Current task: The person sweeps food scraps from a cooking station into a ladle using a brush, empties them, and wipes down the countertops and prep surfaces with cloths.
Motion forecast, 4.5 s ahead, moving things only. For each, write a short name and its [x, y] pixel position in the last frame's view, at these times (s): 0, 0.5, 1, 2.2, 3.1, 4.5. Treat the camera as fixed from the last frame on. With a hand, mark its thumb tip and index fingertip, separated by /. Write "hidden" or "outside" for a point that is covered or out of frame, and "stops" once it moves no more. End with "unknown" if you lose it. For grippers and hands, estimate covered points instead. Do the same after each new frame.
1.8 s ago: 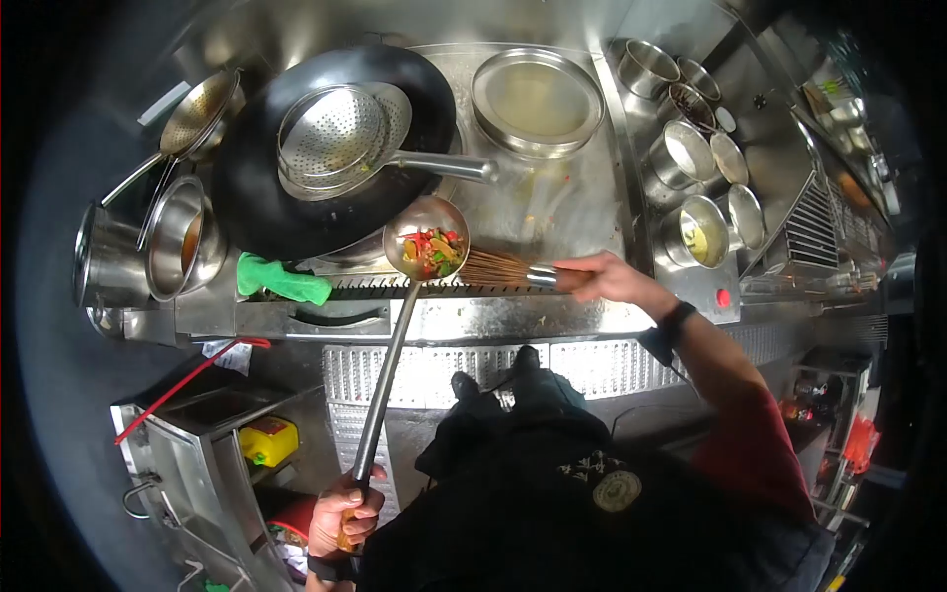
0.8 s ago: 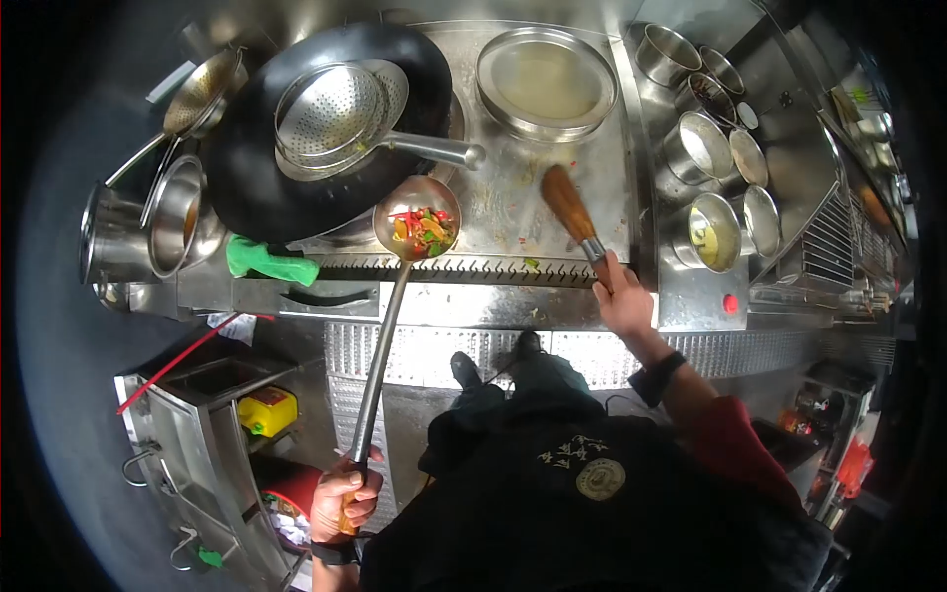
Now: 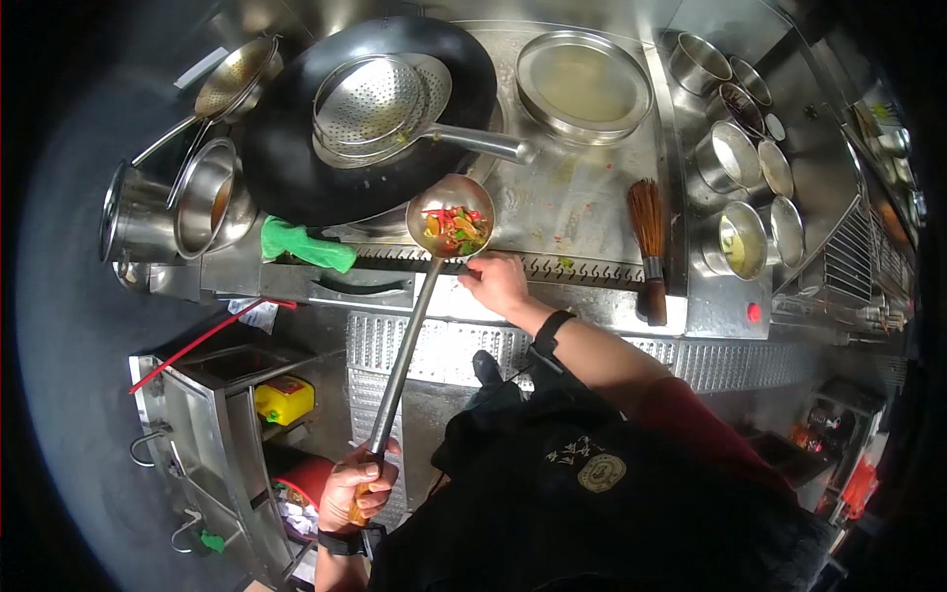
long steel ladle with wooden handle: [416, 321] [403, 325] [426, 333] [450, 341] [431, 344] [286, 549]
bamboo wok brush: [650, 249] [650, 249] [638, 237] [515, 261] [586, 250] hidden
red and green food scraps: [456, 229] [456, 231] [461, 244] [503, 224] [503, 236] [272, 480]
left hand: [373, 468]/[394, 451] [373, 465]/[392, 449] [391, 464]/[403, 448] [429, 456]/[423, 441] [386, 445]/[400, 440] [320, 549]/[318, 546]
right hand: [464, 278]/[470, 270] [573, 252]/[566, 250] [635, 282]/[661, 251] [563, 248]/[554, 240] [662, 266]/[641, 244] [318, 517]/[335, 519]

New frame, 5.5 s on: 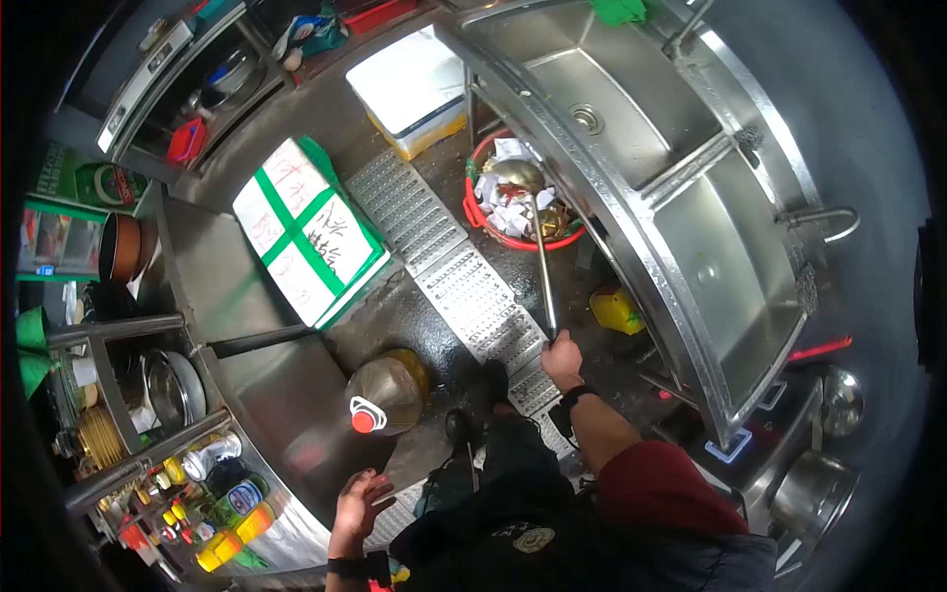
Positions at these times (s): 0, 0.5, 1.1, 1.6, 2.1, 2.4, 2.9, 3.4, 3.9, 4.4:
long steel ladle with wooden handle: [542, 259] [537, 250] [518, 250] [531, 274] [722, 387] [768, 397] [801, 287] [736, 337] [651, 528] outside
left hand: [365, 474]/[372, 471] [387, 454]/[394, 453] [395, 439]/[400, 437] [396, 457]/[401, 451] [449, 480]/[452, 473] [493, 450]/[494, 443] [497, 403]/[500, 400] [510, 328]/[513, 332] [652, 420]/[641, 416] [617, 582]/[610, 574]
right hand: [547, 344]/[558, 341] [522, 333]/[527, 333] [521, 324]/[529, 320] [548, 438]/[547, 430] [679, 507]/[705, 466] [754, 465]/[755, 462] [839, 344]/[836, 354] [714, 439]/[753, 398] outside outside

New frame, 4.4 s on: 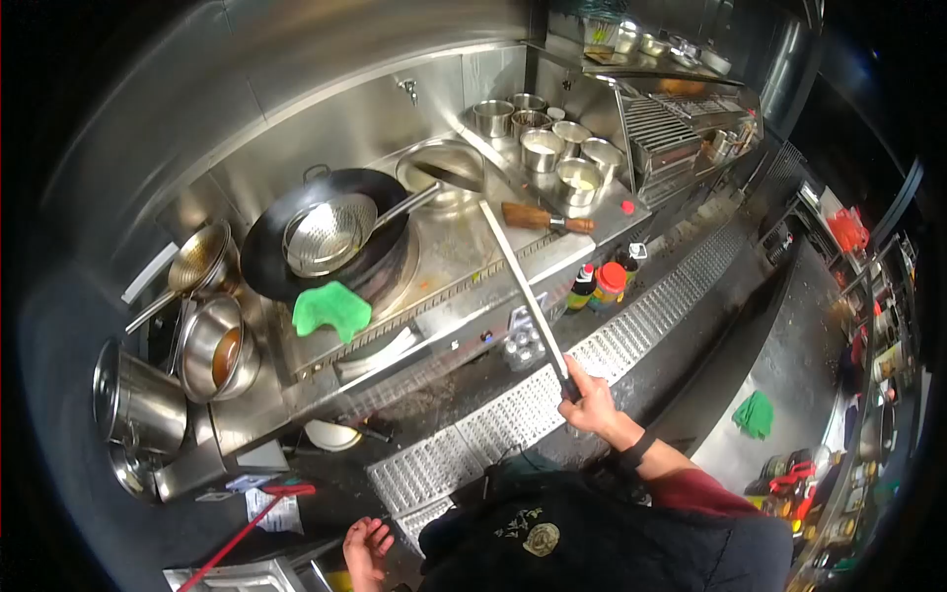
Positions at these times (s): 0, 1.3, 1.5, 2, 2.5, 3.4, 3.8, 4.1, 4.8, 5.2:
long steel ladle with wooden handle: [515, 271] [517, 189] [510, 168] [470, 185] [460, 186] stops
small red bottle cap: [627, 206] [627, 206] [627, 206] [627, 206] [627, 206] [671, 257] [681, 273] [668, 247] hidden hidden
left hand: [358, 523]/[366, 520] [412, 369]/[416, 375] [432, 369]/[434, 375] [424, 368]/[429, 375] [510, 248]/[511, 253] [611, 211]/[603, 229] [621, 223]/[619, 233] [627, 243]/[625, 255] unknown
right hand: [568, 399]/[564, 354] [578, 219]/[555, 206] [574, 211]/[557, 186] [502, 178]/[500, 179] [627, 215]/[622, 217] [663, 263]/[665, 264] [673, 280]/[674, 285] [659, 258]/[659, 257] [635, 249]/[634, 252] [635, 245]/[635, 250]

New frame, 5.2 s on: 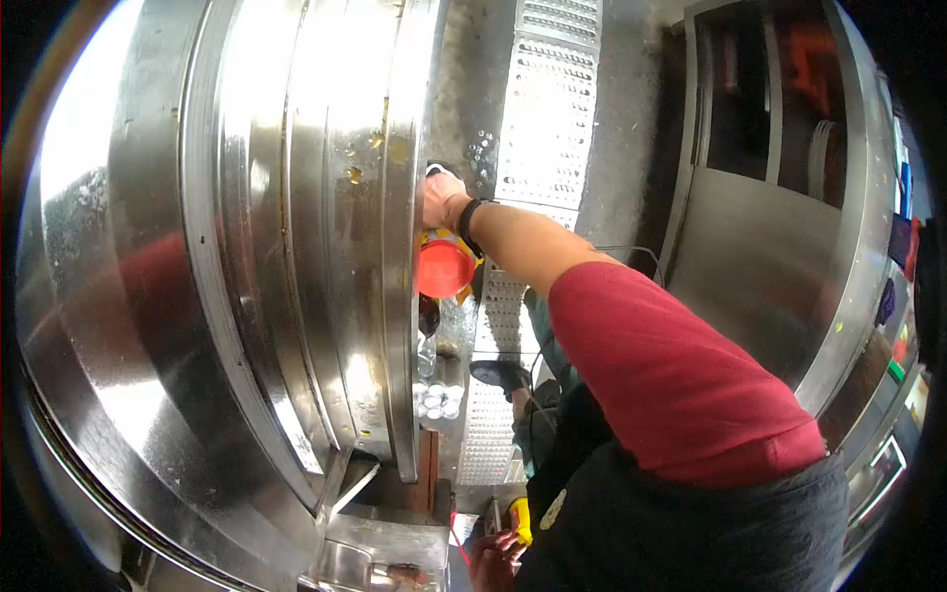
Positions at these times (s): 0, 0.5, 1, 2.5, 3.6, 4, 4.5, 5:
green cleaning cloth: hidden hidden hidden [753, 509] hidden hidden [834, 438] hidden
right hand: [422, 212]/[431, 210] [431, 219]/[436, 216] [637, 284]/[637, 278] [744, 488]/[758, 473] unknown

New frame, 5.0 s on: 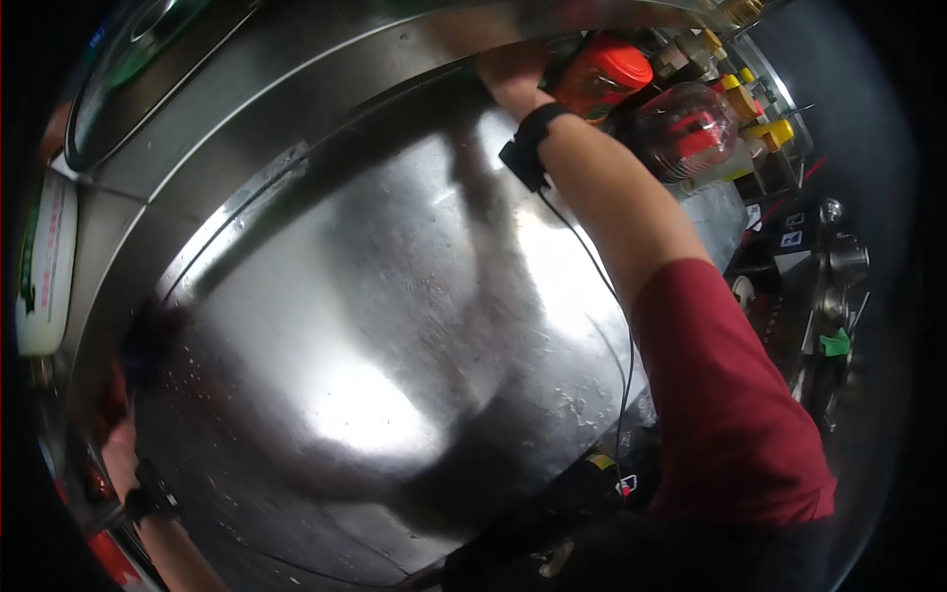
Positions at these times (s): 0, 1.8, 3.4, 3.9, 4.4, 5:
green cleaning cloth: hidden hidden [517, 536] [512, 497] [724, 295] [502, 545]
small waste bin with red bag liner: [130, 377] hidden [492, 539] [494, 533] [526, 515] [511, 544]

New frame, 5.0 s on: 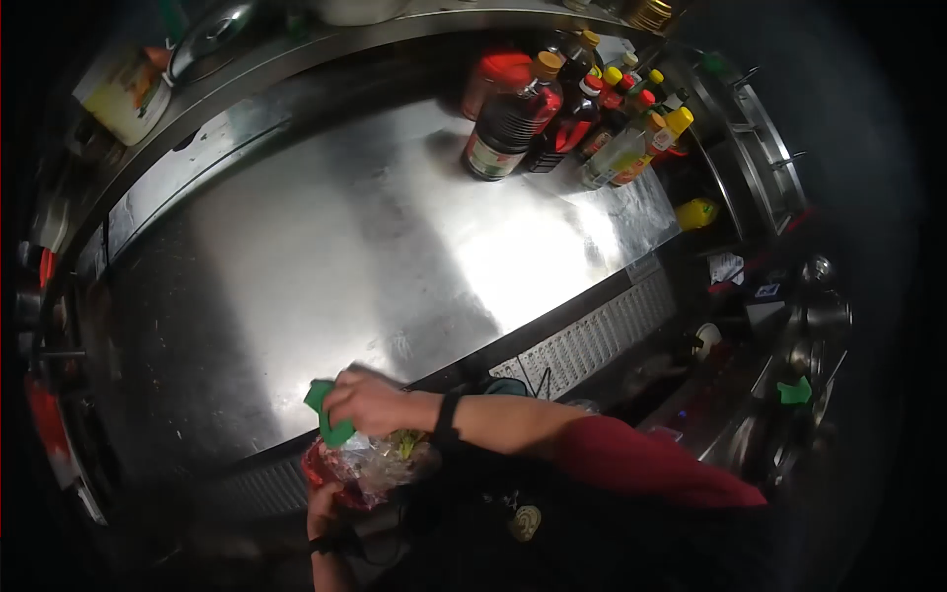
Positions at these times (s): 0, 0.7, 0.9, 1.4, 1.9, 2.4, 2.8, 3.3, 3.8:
green cleaning cloth: [329, 411] [491, 198] [426, 185] [286, 363] [351, 268] [223, 373] [201, 279] [219, 423] [268, 148]
small waste bin with red bag liner: [367, 465] [352, 458] [353, 457] [352, 463] [304, 465] [284, 473] [282, 475] [264, 481] [263, 485]
left hand: [339, 487]/[334, 464] [323, 493]/[320, 472] [328, 490]/[326, 471] [322, 491]/[322, 481] [275, 491]/[278, 482] [245, 479]/[247, 463] [245, 481]/[248, 471] [228, 482]/[234, 473] [233, 480]/[240, 481]
right hand: [365, 408]/[351, 407] [470, 225]/[469, 193] [436, 203]/[424, 173] [305, 392]/[287, 387] [360, 292]/[353, 264] [241, 364]/[217, 357] [215, 282]/[199, 277] [231, 414]/[215, 409] [269, 153]/[271, 138]

